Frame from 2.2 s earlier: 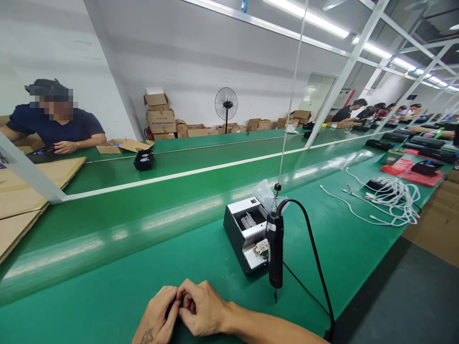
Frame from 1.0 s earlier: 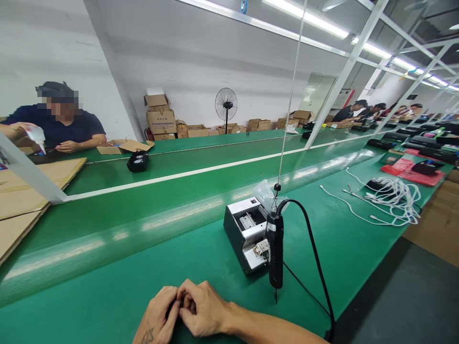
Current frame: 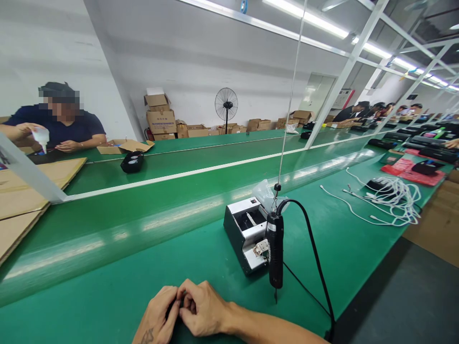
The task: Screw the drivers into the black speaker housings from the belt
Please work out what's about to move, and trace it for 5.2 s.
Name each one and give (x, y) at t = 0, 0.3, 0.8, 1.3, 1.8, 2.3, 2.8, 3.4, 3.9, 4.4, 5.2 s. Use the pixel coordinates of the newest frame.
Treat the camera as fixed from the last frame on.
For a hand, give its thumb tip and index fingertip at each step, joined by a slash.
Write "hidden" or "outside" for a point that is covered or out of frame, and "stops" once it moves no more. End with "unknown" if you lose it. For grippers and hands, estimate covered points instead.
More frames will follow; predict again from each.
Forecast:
left hand: (183, 297)/(181, 312) (182, 298)/(181, 311) (181, 298)/(187, 294) (181, 297)/(188, 293) (180, 299)/(187, 292) (180, 298)/(188, 295) (176, 300)/(187, 291) (176, 299)/(187, 291) (177, 300)/(187, 292) (180, 300)/(189, 295) (183, 299)/(189, 299)

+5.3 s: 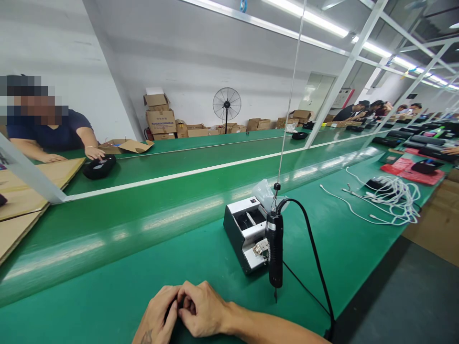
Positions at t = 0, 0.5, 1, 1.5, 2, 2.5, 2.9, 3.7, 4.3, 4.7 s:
left hand: (182, 299)/(188, 299) (183, 299)/(188, 301) (181, 301)/(189, 296) (182, 300)/(189, 297) (181, 300)/(188, 298) (181, 298)/(181, 312) (181, 297)/(187, 300) (173, 292)/(180, 288) (174, 292)/(179, 289) (172, 293)/(179, 291)
right hand: (184, 315)/(178, 306) (183, 314)/(177, 306) (183, 314)/(178, 306) (184, 314)/(178, 305) (183, 314)/(177, 305) (183, 315)/(178, 306) (183, 314)/(177, 305) (182, 317)/(170, 293) stops

